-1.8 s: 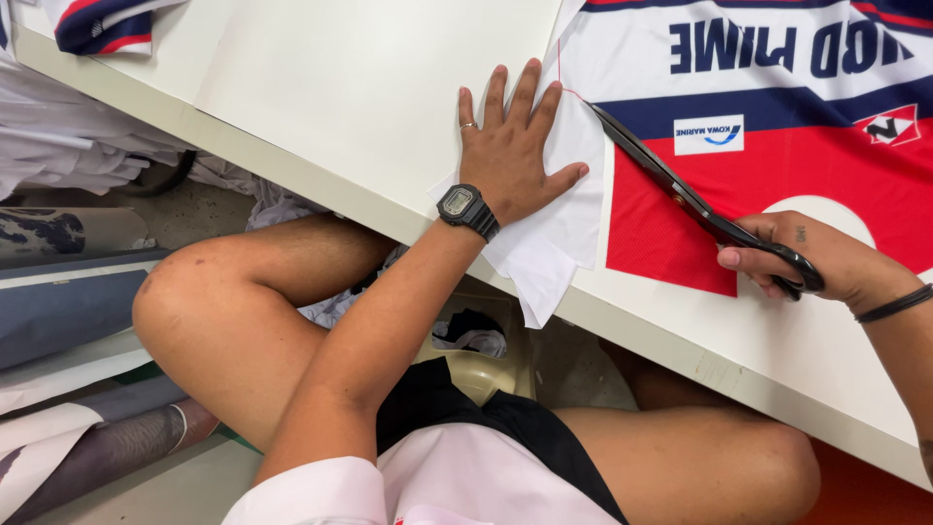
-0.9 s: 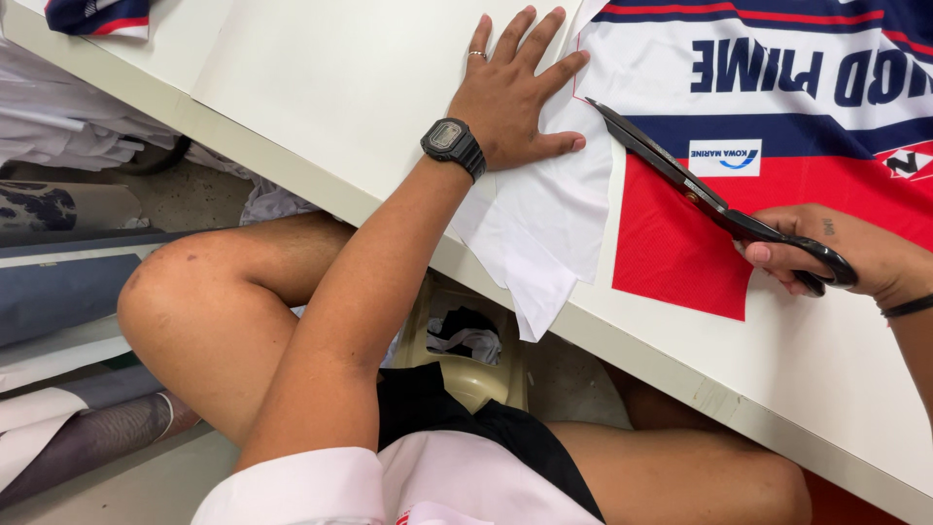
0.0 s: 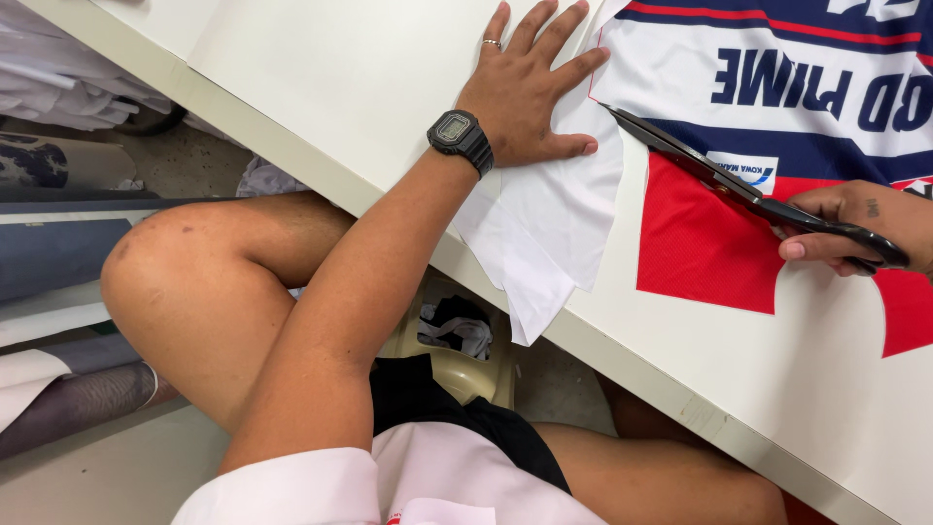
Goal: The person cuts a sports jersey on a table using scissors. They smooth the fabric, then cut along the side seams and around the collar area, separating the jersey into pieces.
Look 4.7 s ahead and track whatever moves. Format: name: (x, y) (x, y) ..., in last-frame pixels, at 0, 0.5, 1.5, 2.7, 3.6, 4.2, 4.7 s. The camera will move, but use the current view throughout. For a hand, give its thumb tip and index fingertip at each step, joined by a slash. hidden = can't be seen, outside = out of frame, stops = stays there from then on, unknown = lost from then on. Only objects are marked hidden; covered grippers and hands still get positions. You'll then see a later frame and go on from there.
black tailor scissors: (746, 194) (749, 182) (753, 168) (890, 218) (771, 232) (804, 238) (766, 298)
navy, white and red jersey panel: (795, 109) (795, 109) (795, 109) (837, 127) (861, 124) stops
white fabric offcut strip: (544, 233) (544, 233) (544, 233) (544, 233) (560, 182) (477, 203) (497, 187)
left hand: (591, 148)/(600, 54) (592, 149)/(599, 50) (594, 143)/(601, 43) outside (581, 239)/(585, 217) (422, 193)/(402, 169) (580, 188)/(600, 151)
right hand: (769, 250)/(797, 246) (772, 228)/(799, 226) (784, 222)/(807, 213) (832, 264)/(882, 272) (731, 305)/(795, 278) (745, 313)/(818, 290) (717, 366)/(721, 353)

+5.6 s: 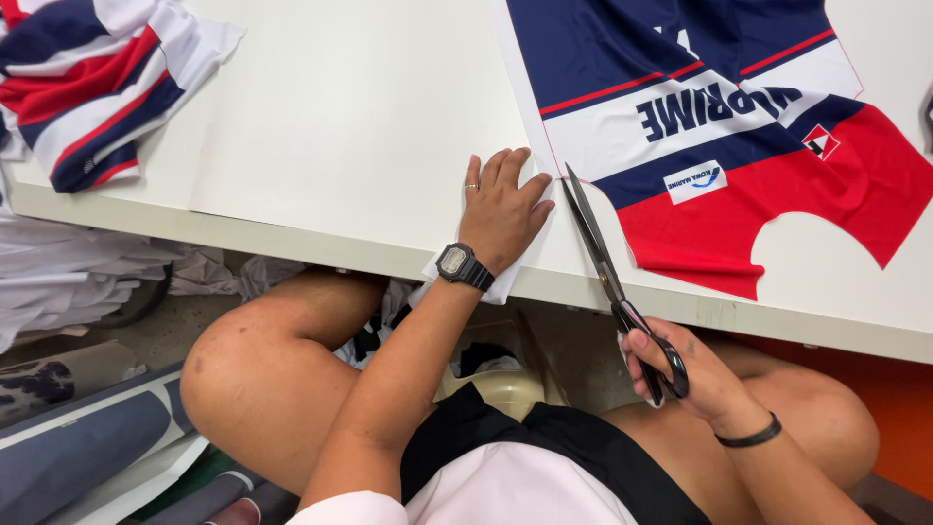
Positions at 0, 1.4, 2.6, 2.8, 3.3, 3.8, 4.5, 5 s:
black tailor scissors: (612, 284) (592, 269) (588, 231) (586, 229) (586, 235) (583, 232) (571, 204) (567, 197)
white fabric offcut strip: (499, 262) (502, 275) (510, 258) (509, 258) (507, 257) (502, 224) (491, 228) (490, 227)
left hand: (548, 207)/(545, 181) (547, 209)/(545, 182) (538, 192)/(532, 189) (537, 192)/(532, 188) (535, 190)/(529, 187) (504, 167)/(498, 165) (484, 166)/(478, 170) (484, 168)/(477, 172)
right hand: (636, 331)/(626, 353) (602, 302)/(607, 330) (604, 259)/(600, 291) (603, 258)/(601, 291) (595, 260)/(605, 295) (597, 256)/(598, 288) (585, 221)/(583, 258) (581, 217)/(580, 254)

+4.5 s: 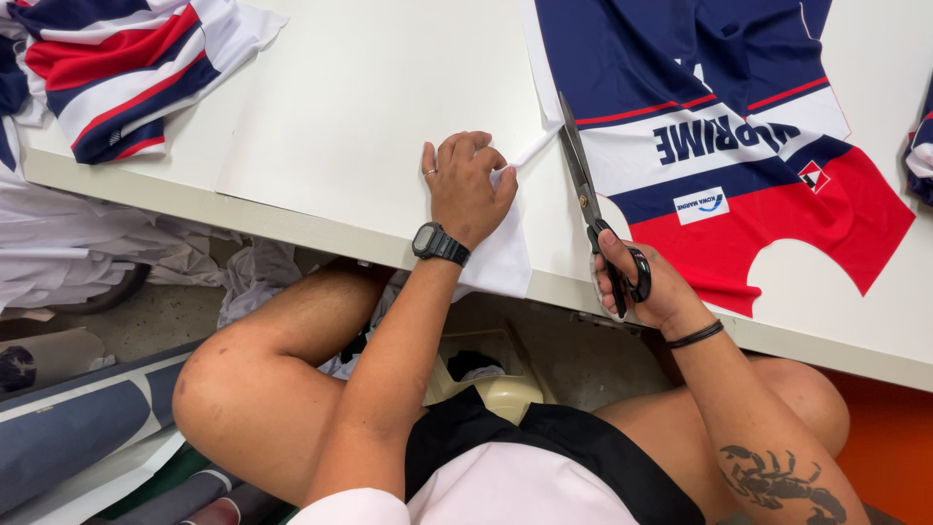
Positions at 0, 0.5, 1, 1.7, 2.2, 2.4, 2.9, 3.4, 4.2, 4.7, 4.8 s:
black tailor scissors: (592, 214) (589, 208) (590, 209) (580, 186) (579, 180) (578, 185) (574, 163) (569, 149) (565, 134) (561, 119) (561, 119)
white fabric offcut strip: (503, 233) (502, 233) (500, 230) (481, 230) (481, 229) (480, 229) (458, 220) (457, 221) (441, 216) stops
left hand: (508, 173)/(502, 176) (508, 174)/(501, 178) (504, 169)/(497, 171) (476, 165)/(468, 167) (476, 164)/(469, 167) (476, 165)/(468, 167) (442, 158)/(434, 160) (442, 155)/(434, 159) (419, 153)/(410, 156) stops
right hand: (607, 232)/(600, 267) (603, 228)/(598, 263) (595, 231)/(602, 266) (586, 199)/(586, 238) (581, 195)/(585, 232) (575, 198)/(587, 234) (578, 173)/(577, 217) (573, 161)/(575, 205) (569, 143)/(570, 190) (562, 129)/(569, 176) (561, 131)/(570, 176)

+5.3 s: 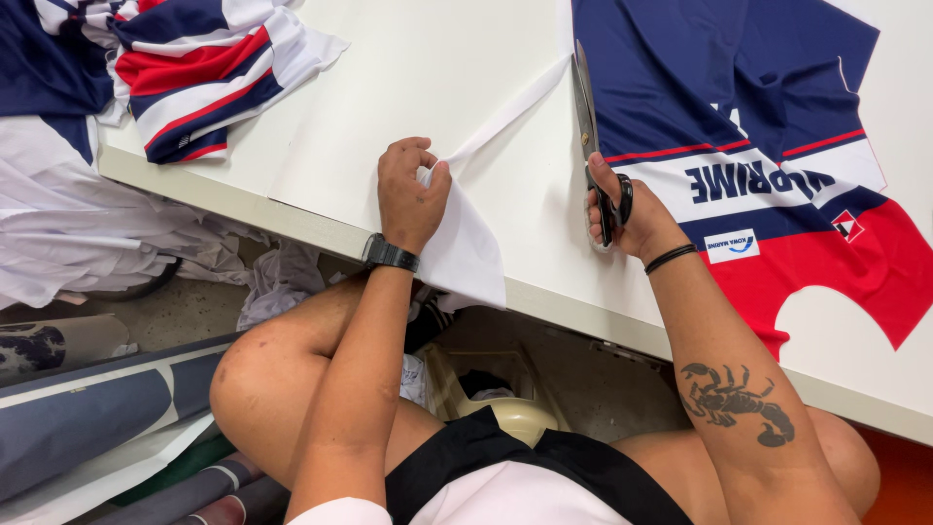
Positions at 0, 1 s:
black tailor scissors: (592, 146) (587, 120)
right hand: (596, 153)/(593, 200) (590, 122)/(593, 171)

